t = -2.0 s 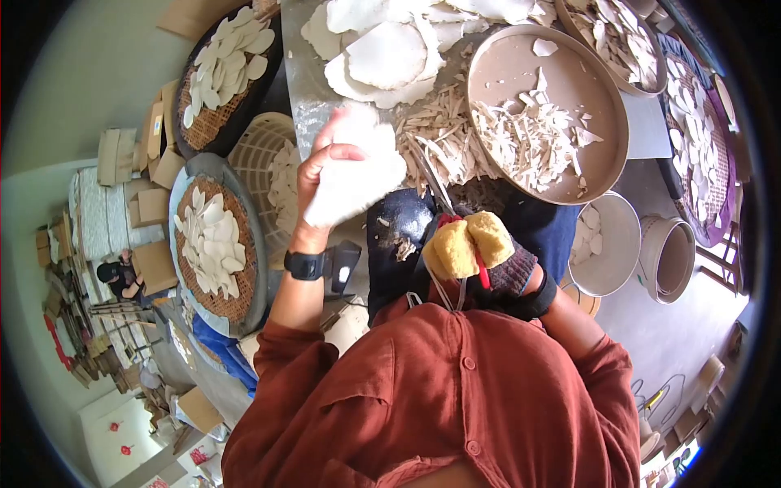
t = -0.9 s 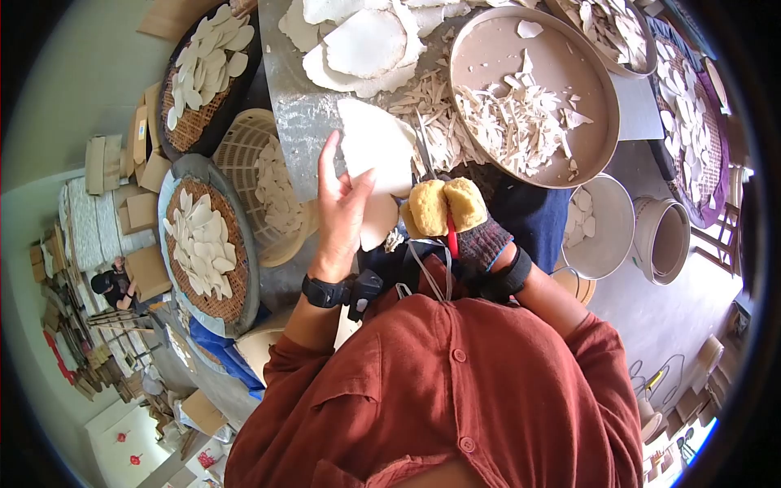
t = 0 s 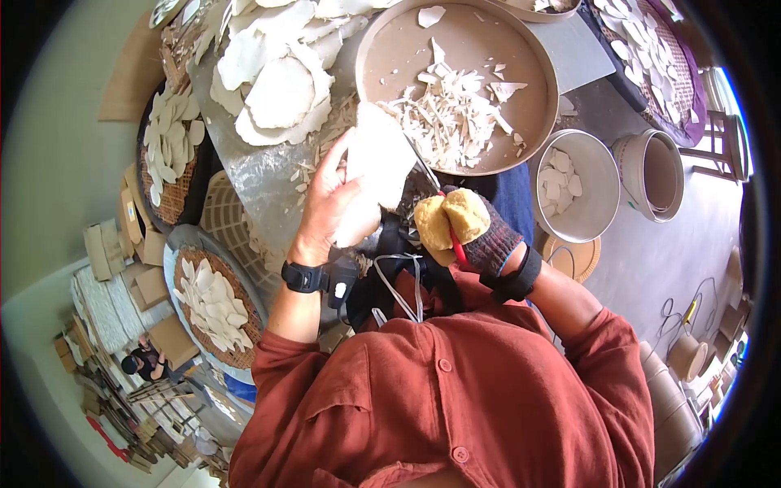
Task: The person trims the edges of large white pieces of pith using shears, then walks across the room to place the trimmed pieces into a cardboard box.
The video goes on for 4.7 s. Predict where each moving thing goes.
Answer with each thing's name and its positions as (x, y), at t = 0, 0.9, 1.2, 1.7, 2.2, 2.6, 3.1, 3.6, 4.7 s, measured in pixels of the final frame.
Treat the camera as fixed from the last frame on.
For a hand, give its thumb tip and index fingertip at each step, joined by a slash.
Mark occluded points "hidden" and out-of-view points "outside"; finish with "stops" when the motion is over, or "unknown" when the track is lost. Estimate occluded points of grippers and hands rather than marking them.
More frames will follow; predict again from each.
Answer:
shears with yellow padded red handles: (444, 200) (389, 219) (389, 221) (395, 222) (398, 193) (406, 166) (402, 195) (419, 201) (428, 195)
long white pith slice: (376, 168) (327, 210) (338, 227) (341, 231) (353, 261) (326, 209) (308, 190) (318, 137) (359, 145)
left hand: (368, 176)/(355, 134) (324, 225)/(308, 182) (332, 238)/(322, 194) (334, 243)/(328, 197) (340, 264)/(344, 215) (331, 235)/(336, 217) (318, 215)/(320, 197) (326, 151)/(285, 132) (359, 173)/(329, 132)
right hand: (433, 218)/(424, 217) (386, 245)/(381, 237) (389, 241)/(383, 239) (391, 248)/(387, 242) (392, 237)/(380, 210) (381, 199)/(381, 184) (394, 236)/(384, 216) (417, 231)/(406, 222) (420, 223)/(411, 213)

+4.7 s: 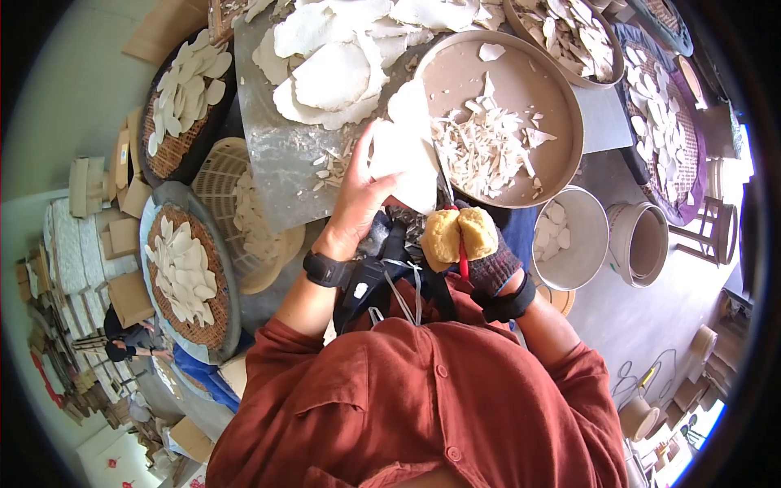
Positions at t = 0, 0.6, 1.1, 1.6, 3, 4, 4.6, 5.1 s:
shears with yellow padded red handles: (454, 212) (468, 207) (438, 214) (437, 222) (416, 228) (432, 236) (421, 245) (428, 243)
long white pith slice: (408, 149) (405, 204) (345, 154) (344, 151) (357, 152) (346, 159) (345, 167) (295, 186)
left hand: (402, 174)/(379, 128) (388, 223)/(386, 172) (321, 170)/(323, 163) (338, 157)/(340, 149) (344, 158)/(336, 139) (339, 167)/(331, 151) (340, 168)/(338, 149) (308, 182)/(314, 170)
right hand: (441, 237)/(434, 226) (454, 231)/(448, 216) (428, 233)/(423, 221) (435, 229)/(424, 227) (404, 253)/(408, 232) (437, 250)/(422, 243) (426, 264)/(415, 252) (427, 263)/(424, 247)

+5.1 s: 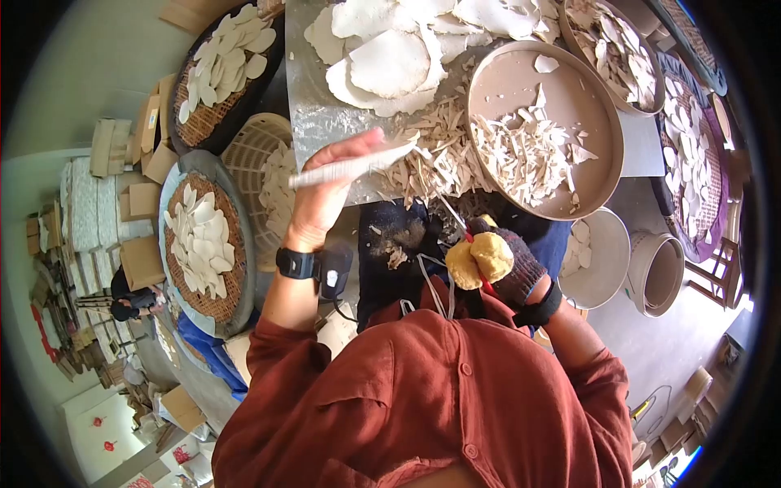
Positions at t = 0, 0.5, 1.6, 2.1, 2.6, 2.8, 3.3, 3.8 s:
shears with yellow padded red handles: (471, 242) (451, 233) (453, 212) (445, 210) (441, 211) (436, 217) (439, 232) (462, 220)
long white pith slice: (353, 166) (378, 183) (406, 170) (387, 178) (378, 184) (366, 169) (361, 159) (320, 196)
left hand: (367, 163)/(374, 152) (382, 207)/(379, 192) (367, 195)/(378, 180) (373, 198)/(362, 182) (360, 191)/(348, 167) (350, 180)/(328, 157) (358, 170)/(334, 144) (301, 209)/(289, 184)
right hand: (468, 262)/(466, 246) (450, 282)/(433, 256) (450, 225)/(439, 218) (429, 239)/(429, 224) (453, 216)/(435, 215) (438, 231)/(420, 229) (435, 255)/(432, 253) (455, 243)/(450, 234)

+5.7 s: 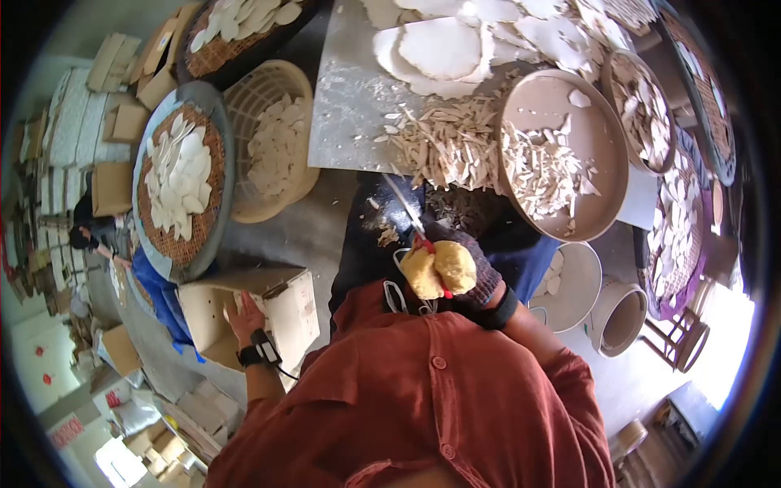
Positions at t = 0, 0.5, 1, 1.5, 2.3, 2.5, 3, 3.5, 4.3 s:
shears with yellow padded red handles: (425, 246) (446, 251) (480, 225) (459, 210) (473, 210) (491, 206) (471, 215) (448, 218) (470, 225)
round white pith slice: (441, 48) (444, 47) (424, 64) (410, 136) (416, 155) (426, 145) (410, 151) (241, 307) hidden
left hand: (230, 296)/(237, 287) (418, 68)/(409, 68) (401, 76)/(404, 66) (400, 153)/(384, 120) (399, 152)/(395, 127) (386, 149)/(397, 142) (388, 158)/(376, 117) (238, 308)/(239, 299) (457, 68)/(433, 59)
right hand: (423, 267)/(419, 247) (439, 283)/(445, 249) (475, 240)/(472, 221) (458, 218)/(447, 216) (460, 226)/(453, 221) (481, 225)/(468, 228) (479, 220)/(463, 217) (447, 225)/(433, 231) (459, 245)/(455, 228)

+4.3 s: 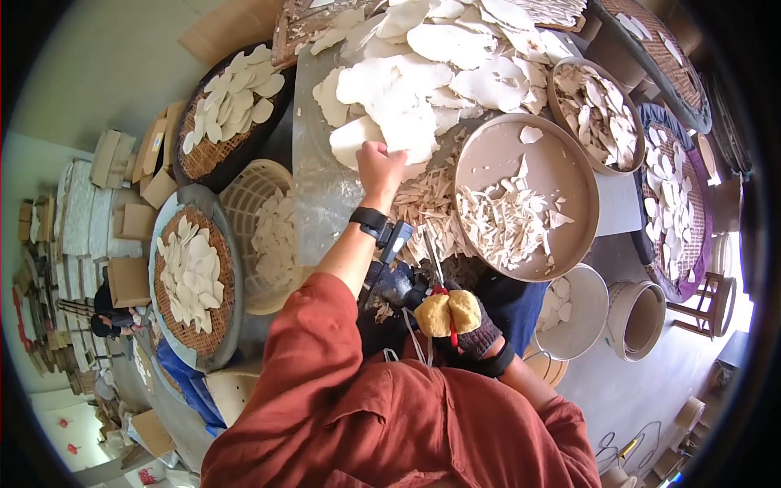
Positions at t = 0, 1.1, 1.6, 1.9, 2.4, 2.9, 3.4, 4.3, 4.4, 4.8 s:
shears with yellow padded red handles: (443, 294) (431, 285) (425, 278) (427, 270) (423, 279) (417, 306) (412, 315) (418, 308) (419, 309) (421, 296)
large lobed white pith slice: (394, 107) (426, 200) (428, 207) (443, 199) stops
small white pith piece: hidden (381, 246) (378, 249) (384, 260) (371, 247) (360, 259) (359, 285) (379, 274) (377, 273) (380, 278)
left hand: (404, 150)/(382, 147) (380, 249)/(374, 224) (377, 253)/(376, 228) (382, 262)/(385, 237) (364, 252)/(353, 225) (356, 262)/(349, 235) (355, 289)/(352, 259) (374, 275)/(374, 251) stops
right hand: (435, 314)/(431, 299) (420, 307)/(421, 301) (414, 299)/(413, 295) (414, 299)/(414, 288) (414, 302)/(413, 293) (428, 308)/(421, 300) (404, 336)/(401, 333) (407, 327)/(402, 324) (406, 328)/(401, 325) (406, 319)/(404, 312)

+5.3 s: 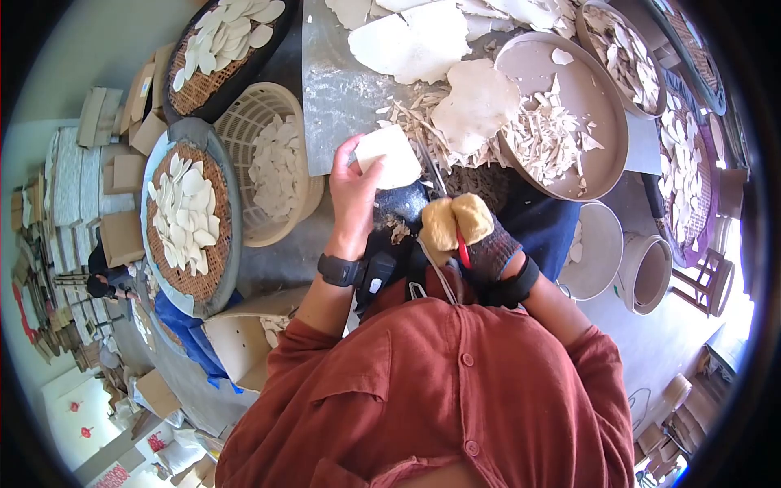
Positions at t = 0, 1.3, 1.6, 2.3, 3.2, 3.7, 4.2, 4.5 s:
shears with yellow padded red handles: (448, 203) (448, 202) (449, 200) (444, 217) (500, 224) (577, 175) (545, 172) (512, 176)
large lobed white pith slice: (476, 104) (476, 104) (476, 104) (476, 104) (410, 84) (450, 131) (466, 140) (450, 130)
small white pith piece: (388, 157) (396, 162) (403, 163) (233, 160) hidden hidden hidden hidden
left hand: (384, 162)/(366, 137) (381, 164)/(367, 139) (394, 163)/(386, 138) (244, 168)/(242, 156) (402, 111)/(405, 104) (409, 125)/(411, 104) (444, 160)/(443, 146) (421, 142)/(424, 130)
right hand: (438, 228)/(429, 222) (439, 226)/(428, 215) (461, 211)/(435, 211) (442, 243)/(437, 229) (494, 244)/(489, 213) (551, 189)/(540, 173) (504, 185)/(505, 170) (499, 190)/(480, 183)

